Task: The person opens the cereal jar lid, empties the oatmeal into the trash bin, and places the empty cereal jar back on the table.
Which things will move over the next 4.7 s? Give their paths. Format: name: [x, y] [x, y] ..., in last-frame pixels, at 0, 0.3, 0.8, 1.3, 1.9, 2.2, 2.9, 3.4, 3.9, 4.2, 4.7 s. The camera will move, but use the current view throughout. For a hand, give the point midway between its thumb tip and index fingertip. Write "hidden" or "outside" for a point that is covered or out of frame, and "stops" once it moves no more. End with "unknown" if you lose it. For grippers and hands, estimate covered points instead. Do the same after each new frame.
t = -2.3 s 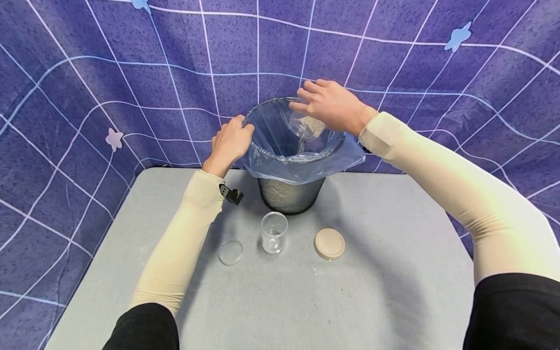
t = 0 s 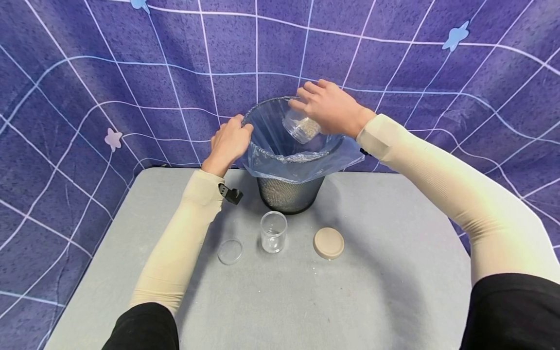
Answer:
clear plastic cereal jar: [305, 121] [306, 116] [305, 104] [308, 103] [310, 104] [309, 100] [311, 104] [310, 110] stops
right hand: [300, 112] [301, 110] [299, 100] [302, 103] [303, 103] [303, 98] [304, 105] stops

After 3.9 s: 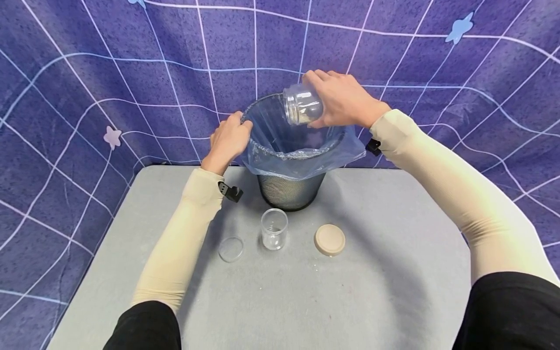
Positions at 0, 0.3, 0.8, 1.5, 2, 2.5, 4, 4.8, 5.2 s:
clear plastic cereal jar: [307, 102] [307, 104] [308, 105] [308, 109] [308, 109] [305, 112] [307, 114] [309, 114] [304, 115]
right hand: [303, 105] [304, 103] [305, 104] [302, 104] [302, 107] [301, 109] [301, 112] [300, 111] [300, 116]

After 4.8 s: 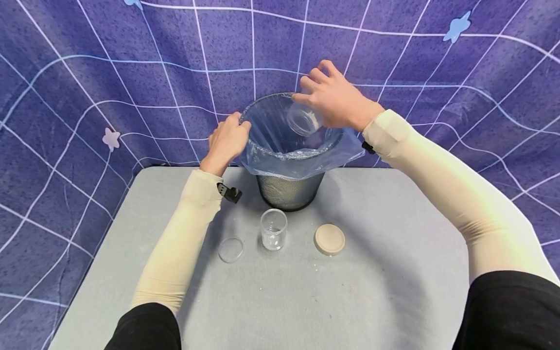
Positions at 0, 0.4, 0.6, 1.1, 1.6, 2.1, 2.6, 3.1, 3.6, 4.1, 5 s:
clear plastic cereal jar: [307, 115] [302, 115] [305, 120] [305, 117] [301, 117] [301, 117] [300, 119] [304, 117] [311, 105] [326, 93] [384, 129]
right hand: [299, 111] [298, 117] [299, 118] [295, 113] [295, 115] [297, 115] [297, 117] [299, 119] [304, 110] [318, 99] [371, 129]

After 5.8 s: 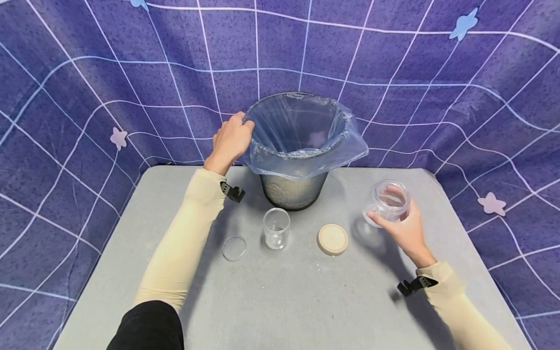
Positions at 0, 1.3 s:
clear plastic cereal jar: [387, 204] [374, 227]
right hand: [373, 201] [363, 225]

